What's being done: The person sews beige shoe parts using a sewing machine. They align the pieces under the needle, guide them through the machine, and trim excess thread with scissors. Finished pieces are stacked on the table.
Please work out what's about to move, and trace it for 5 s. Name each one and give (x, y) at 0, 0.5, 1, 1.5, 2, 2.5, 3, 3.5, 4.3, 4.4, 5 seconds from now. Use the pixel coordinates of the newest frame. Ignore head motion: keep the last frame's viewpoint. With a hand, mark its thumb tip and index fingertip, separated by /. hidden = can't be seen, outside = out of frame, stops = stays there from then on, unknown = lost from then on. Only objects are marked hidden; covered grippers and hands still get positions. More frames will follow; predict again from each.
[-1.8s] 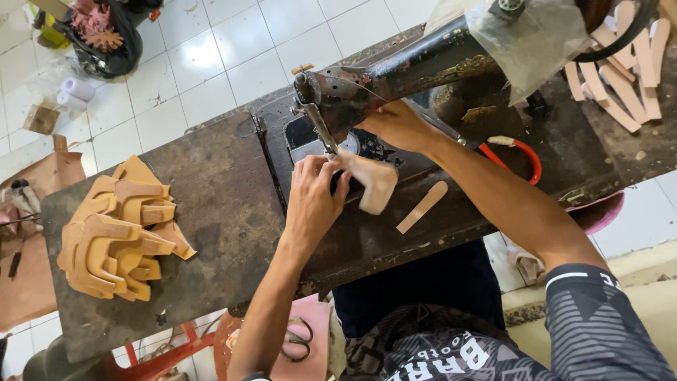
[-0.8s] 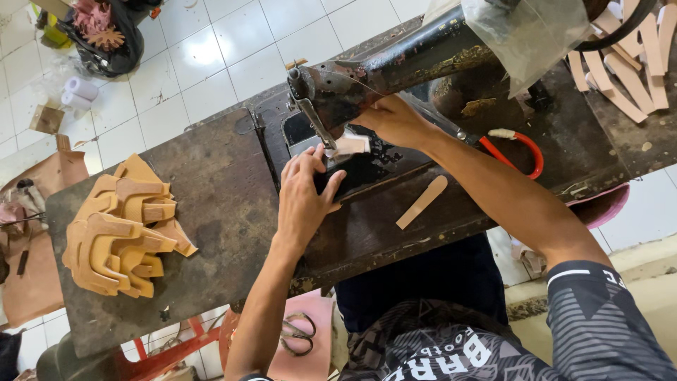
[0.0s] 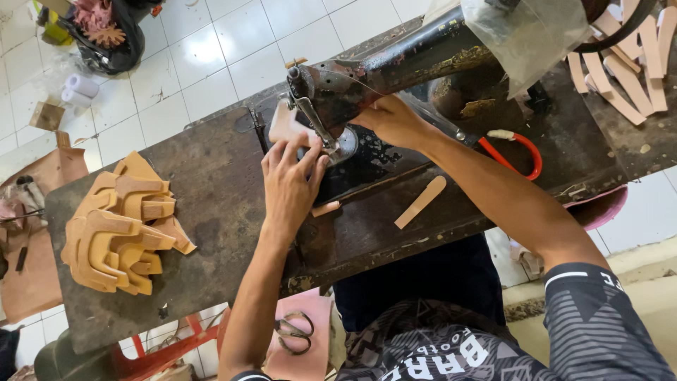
pale beige shoe upper: (291, 125) (308, 148) (367, 172) (374, 154) (373, 146) (370, 146) (367, 163) (320, 195) (291, 167) (291, 166) (295, 156)
beige rounded strap: (421, 202) (421, 202) (421, 202) (421, 202) (421, 202) (421, 202) (421, 202) (421, 202) (408, 158) (386, 144) (356, 140)
black sewing machine handwheel: (616, 13) (616, 13) (616, 13) (616, 13) (616, 13) (616, 13) outside outside outside stops
left hand: (324, 160)/(318, 142) (347, 179)/(330, 159) (327, 158)/(316, 155) (334, 160)/(322, 160) (332, 159)/(317, 171) (332, 158)/(320, 169) (321, 173)/(312, 185) (277, 200)/(272, 209) (343, 169)/(332, 160) (342, 171)/(333, 161) (341, 177)/(335, 171)
right hand: (342, 109)/(329, 109) (344, 112)/(337, 115) (344, 112)/(334, 112) (341, 110)/(328, 106) (341, 111)/(330, 98) (371, 121)/(362, 112) outside (619, 7)/outside (404, 165)/(408, 152) (386, 144)/(388, 135) (356, 139)/(359, 135)

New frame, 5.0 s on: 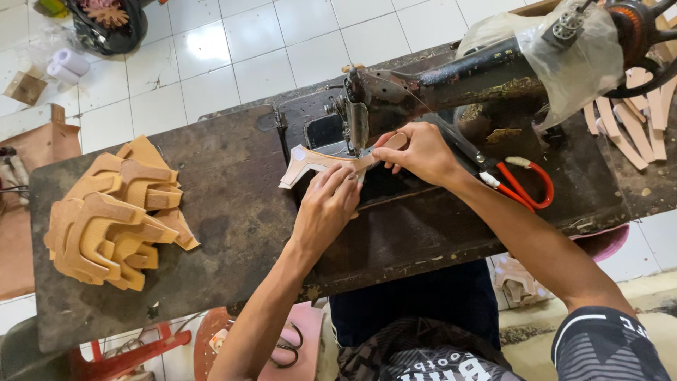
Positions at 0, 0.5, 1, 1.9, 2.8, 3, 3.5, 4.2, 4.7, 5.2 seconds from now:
pale beige shoe upper: (315, 162) (316, 162) (314, 153) (317, 137) (312, 136) (313, 136) (312, 135) (316, 156) (357, 179) (358, 178)
beige rounded strap: (378, 153) (377, 154) (384, 147) (378, 154) (369, 152) (369, 151) (370, 149) (380, 139) hidden hidden
black sewing machine handwheel: (645, 37) (645, 37) (651, 32) (654, 54) stops
left hand: (359, 188)/(354, 182) (357, 189)/(354, 177) (352, 187)/(357, 157) (346, 180)/(354, 161) (346, 174)/(345, 166) (345, 174)/(346, 165) (344, 173)/(348, 164) (337, 166)/(333, 152) (350, 180)/(354, 166) (351, 179)/(353, 166)
right hand: (376, 153)/(378, 149) (373, 153)/(376, 148) (620, 38)/(645, 16) (397, 149)/(391, 140) (386, 157)/(377, 153) (384, 156)/(376, 152) (384, 155)/(376, 151) (368, 121)/(371, 91) (369, 117)/(370, 78) (369, 121)/(366, 85)

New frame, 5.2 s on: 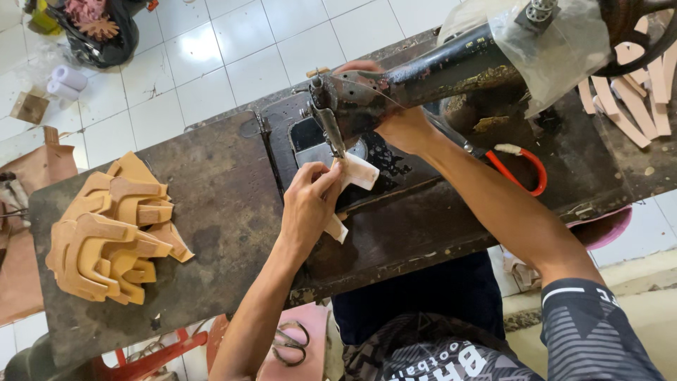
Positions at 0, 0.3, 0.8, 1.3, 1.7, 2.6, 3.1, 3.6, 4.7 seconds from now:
pale beige shoe upper: (346, 177) (345, 175) (343, 172) (343, 168) (371, 185) (375, 169) (372, 168) (373, 167) (333, 141)
beige rounded strap: hidden hidden hidden hidden (307, 157) (326, 161) (324, 161) hidden (352, 187)
left hand: (339, 178)/(340, 165) (332, 182)/(335, 164) (334, 176)/(335, 164) (331, 175)/(333, 162) (348, 181)/(346, 171) (329, 160)/(325, 151) (326, 164)/(324, 155) (328, 161)/(325, 153) (341, 171)/(329, 149)
right hand: (351, 118)/(344, 81) (367, 119)/(359, 93) (360, 125)/(355, 122) (358, 122)/(353, 118) (359, 121)/(357, 121) (352, 123)/(345, 114) (355, 122)/(348, 118) (357, 119)/(353, 121) (364, 128)/(372, 133)

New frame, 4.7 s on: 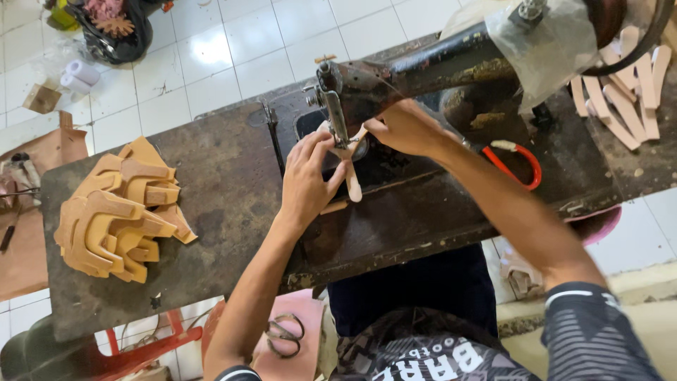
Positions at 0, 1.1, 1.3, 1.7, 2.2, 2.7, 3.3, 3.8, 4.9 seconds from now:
pale beige shoe upper: (336, 135) (321, 120) (321, 118) (365, 61) (366, 58) (309, 94) (292, 127) (270, 194) (355, 216)
beige rounded strap: (352, 180) (348, 166) (345, 160) (344, 156) hidden hidden (327, 153) (337, 160) (342, 159)
left hand: (343, 164)/(332, 142) (347, 174)/(332, 139) (343, 170)/(331, 139) (341, 161)/(332, 139) (340, 157)/(337, 140) (339, 156)/(335, 142) (340, 169)/(332, 151) (346, 175)/(337, 155) (356, 181)/(345, 157)
right hand: (367, 125)/(374, 130) (367, 169)/(356, 157) (367, 168)/(356, 156) (368, 168)/(355, 155) (365, 135)/(370, 135) (365, 122)/(362, 124) (361, 125)/(356, 123) (357, 125)/(356, 129) (358, 131)/(361, 134)

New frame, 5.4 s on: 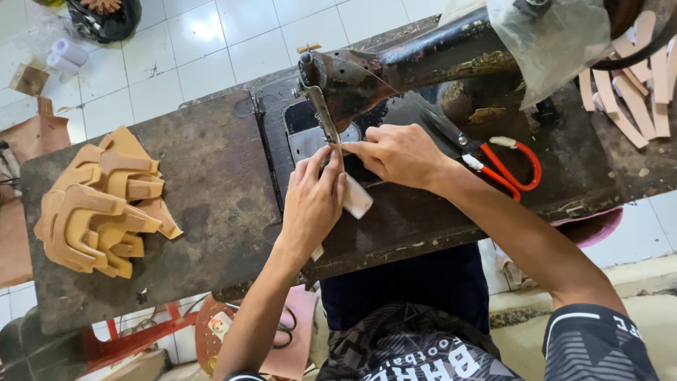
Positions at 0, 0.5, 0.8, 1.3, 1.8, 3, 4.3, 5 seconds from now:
pale beige shoe upper: (351, 199) (341, 176) (340, 168) (337, 160) (324, 160) (301, 137) (293, 146) (292, 143)
beige rounded strap: (337, 153) hidden hidden hidden hidden hidden (296, 77) (291, 88)
black sewing machine handwheel: (638, 19) (638, 19) (638, 19) (638, 19) (638, 19) outside outside outside
left hand: (343, 177)/(336, 153) (337, 165)/(318, 137) (334, 152)/(310, 131) (332, 150)/(312, 131) (352, 164)/(320, 139) (309, 100)/(306, 100) (303, 87)/(299, 80) (279, 90)/(259, 66)
right hand: (361, 157)/(347, 146) (363, 160)/(347, 147) (364, 159)/(347, 148) (362, 159)/(345, 147) (362, 159)/(344, 144) outside (374, 180)/(377, 176) (374, 171)/(377, 168)

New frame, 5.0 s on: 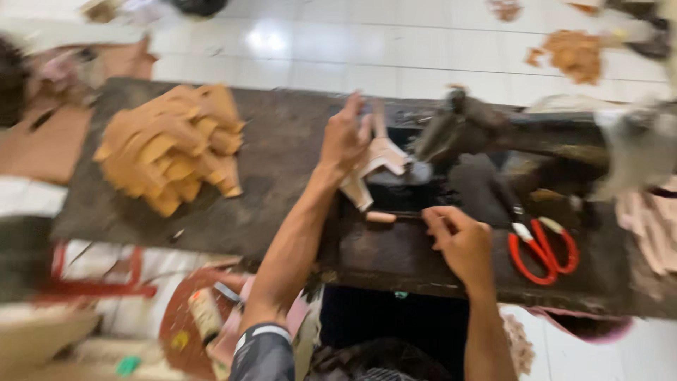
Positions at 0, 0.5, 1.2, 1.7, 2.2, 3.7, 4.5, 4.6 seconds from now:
tan shoe upper: (159, 143) (152, 136) (422, 229) (427, 243) (391, 198) (441, 228) (427, 227) (429, 228)
left hand: (370, 116)/(360, 91) (146, 119)/(143, 100) (414, 209)/(414, 197) (402, 223)/(415, 222) (348, 198)/(364, 188) (433, 230)/(430, 204) (401, 223)/(404, 214) (401, 224)/(405, 213)
right hand: (428, 213)/(428, 211) (420, 212)/(421, 209) (426, 217)/(429, 203) (414, 208)/(406, 214) (410, 219)/(415, 200) (434, 236)/(429, 218) (403, 199)/(416, 185) (409, 202)/(418, 184)

